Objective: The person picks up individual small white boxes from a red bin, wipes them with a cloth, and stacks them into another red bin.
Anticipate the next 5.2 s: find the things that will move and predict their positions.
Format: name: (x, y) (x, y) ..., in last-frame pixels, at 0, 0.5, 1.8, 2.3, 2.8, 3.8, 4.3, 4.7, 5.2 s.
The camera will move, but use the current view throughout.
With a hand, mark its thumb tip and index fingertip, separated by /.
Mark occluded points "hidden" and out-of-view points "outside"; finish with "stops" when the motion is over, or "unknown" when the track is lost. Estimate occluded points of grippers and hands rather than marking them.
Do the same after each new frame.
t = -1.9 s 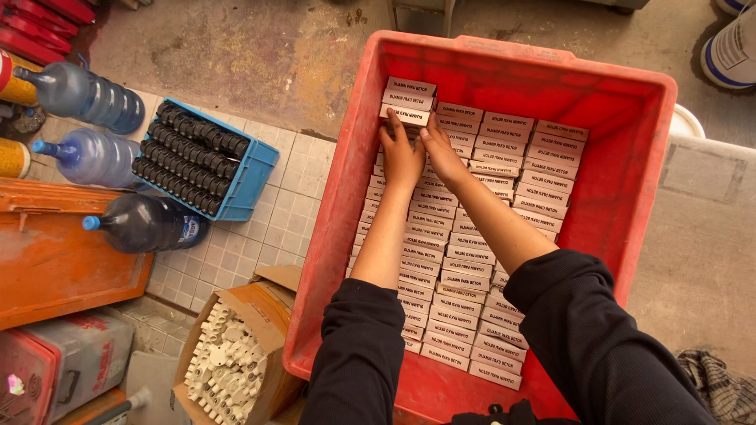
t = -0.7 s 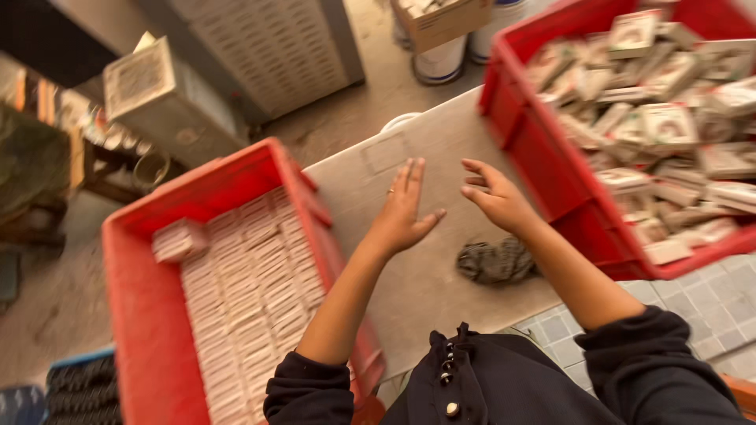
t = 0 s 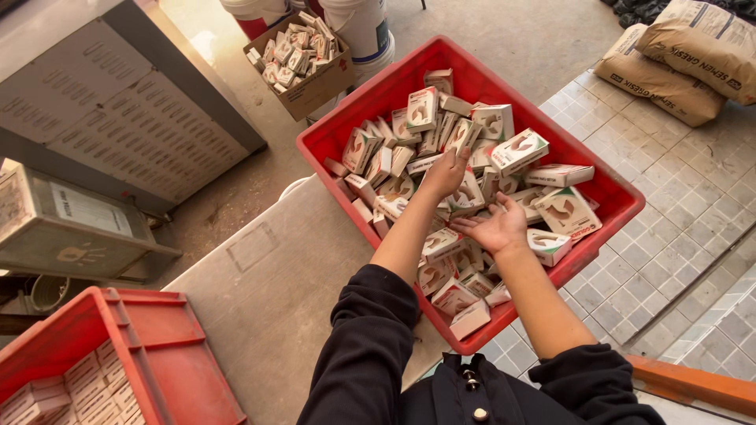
small white cardboard box: (465, 191) (440, 197) (326, 373) (333, 370) stops
left hand: (486, 140)/(465, 143) (425, 200)/(420, 177) (321, 414)/(287, 358) (325, 413)/(292, 358) stops
right hand: (497, 193)/(490, 211) (468, 208)/(460, 203) (302, 395)/(288, 373) (311, 391)/(304, 364) (316, 414)/(299, 383) outside/(306, 411) (334, 417)/(313, 406) (309, 412)/(294, 388) (344, 377)/(324, 377)

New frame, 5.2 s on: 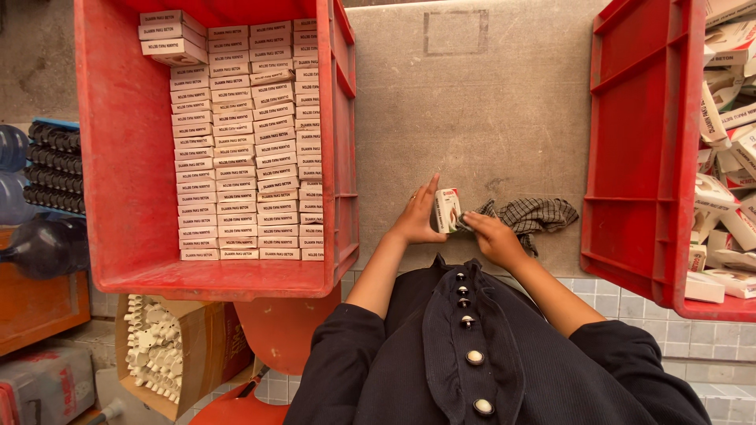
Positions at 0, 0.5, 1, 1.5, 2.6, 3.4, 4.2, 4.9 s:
small white cardboard box: (448, 210) (453, 212) (467, 213) (467, 209) (449, 210) stops
left hand: (445, 246)/(439, 177) (460, 241)/(454, 168) (473, 240)/(470, 169) (475, 243)/(474, 168) (446, 244)/(452, 184) (448, 242)/(447, 177) (444, 238)/(443, 171) (446, 236)/(442, 170)
right hand: (475, 231)/(458, 218) (452, 208)/(442, 187) (469, 216)/(459, 191) (471, 211)/(468, 185) (452, 222)/(447, 193) (456, 233)/(449, 204) (447, 251)/(438, 223) (429, 227)/(431, 192)

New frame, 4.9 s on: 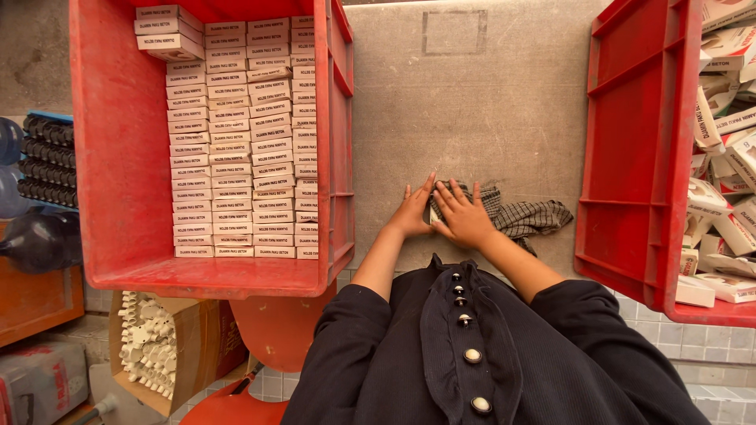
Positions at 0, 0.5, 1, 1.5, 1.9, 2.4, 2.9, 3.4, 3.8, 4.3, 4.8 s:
small white cardboard box: (442, 205) (440, 211) (446, 205) (450, 208) (454, 201) (458, 201) (459, 202) (465, 203) (450, 206) (442, 203) (444, 203)
left hand: (442, 236)/(438, 170) (437, 237)/(438, 171) (439, 239)/(439, 171) (446, 244)/(442, 173) (456, 241)/(455, 168) (459, 243)/(455, 169) (462, 242)/(456, 168) (468, 242)/(463, 170) (444, 241)/(459, 175) (441, 237)/(435, 172) (437, 235)/(428, 170)
right hand: (425, 227)/(428, 192) (429, 227)/(424, 194) (425, 235)/(419, 204) (468, 212)/(457, 195) (448, 241)/(437, 216) (454, 249)/(445, 221) (455, 252)/(446, 225) (469, 239)/(454, 227) (485, 202)/(471, 189) (447, 245)/(437, 223) (436, 235)/(423, 213)

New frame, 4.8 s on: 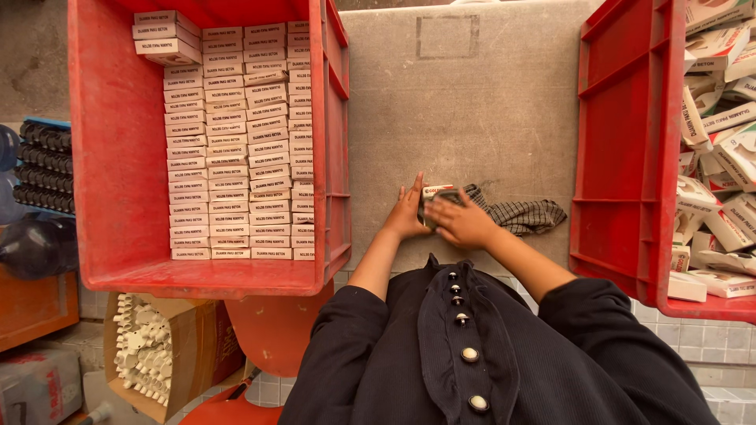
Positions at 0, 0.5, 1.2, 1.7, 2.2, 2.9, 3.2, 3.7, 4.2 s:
small white cardboard box: (438, 203) (438, 206) (438, 210) (447, 201) (333, 134) (179, 73) (178, 63) (176, 65) (171, 60)
left hand: (432, 235)/(422, 170) (436, 240)/(424, 174) (432, 227)/(419, 183) (438, 219)/(422, 186) (306, 190)/(235, 152) (130, 70)/(105, 67) (138, 59)/(115, 60) (150, 63)/(104, 34) (158, 65)/(79, 26)
right hand: (431, 235)/(418, 214) (461, 248)/(445, 234) (454, 221)/(457, 228) (456, 204)/(465, 213) (351, 170)/(329, 141) (120, 40)/(150, 47) (117, 46)/(150, 42) (118, 55)/(144, 40) (123, 65)/(120, 34)

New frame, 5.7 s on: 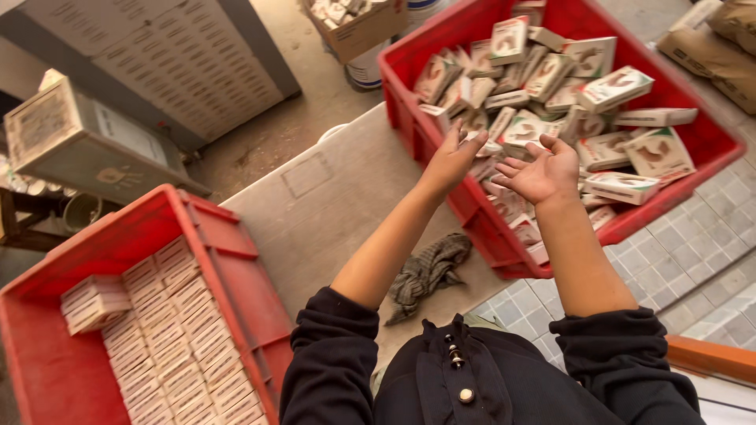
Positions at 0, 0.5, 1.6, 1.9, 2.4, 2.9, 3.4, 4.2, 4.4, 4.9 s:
small white cardboard box: (528, 132) (546, 132) (361, 311) (360, 313) (369, 307) stops
left hand: (490, 135)/(460, 124) (550, 91)/(521, 111) (378, 333)/(336, 292) (382, 340)/(340, 290) (388, 334)/(354, 281) (383, 335)/(352, 286) (385, 338)/(349, 285) (382, 335)/(340, 286) stops
right hand: (538, 139)/(527, 151) (576, 117)/(560, 128) (382, 293)/(376, 273) (397, 293)/(386, 293) (370, 329)/(352, 312) (384, 342)/(363, 327) (396, 340)/(373, 333) (365, 331)/(344, 314) (383, 341)/(361, 332) (394, 338)/(376, 328)

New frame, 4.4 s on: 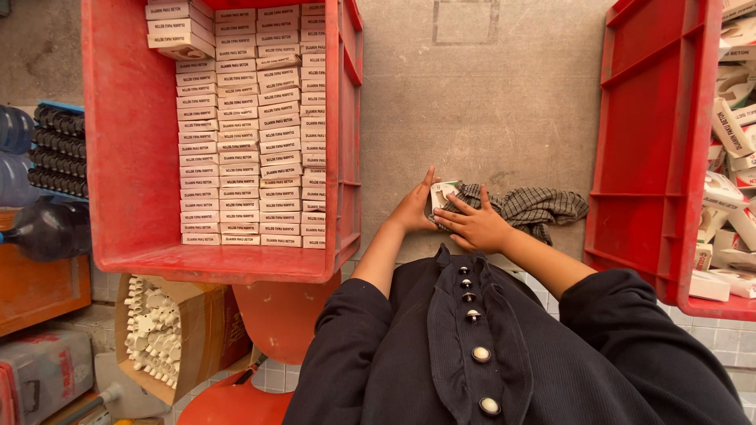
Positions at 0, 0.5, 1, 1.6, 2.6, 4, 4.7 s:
left hand: (444, 235)/(437, 164) (441, 235)/(438, 167) (441, 236)/(438, 167) (443, 236)/(433, 165) (442, 234)/(434, 164) (465, 237)/(458, 161) (464, 237)/(459, 162)
right hand: (445, 240)/(428, 219) (455, 243)/(440, 223) (458, 234)/(447, 208) (436, 225)/(440, 197) (451, 242)/(441, 217) (450, 230)/(446, 202) (454, 218)/(455, 185)

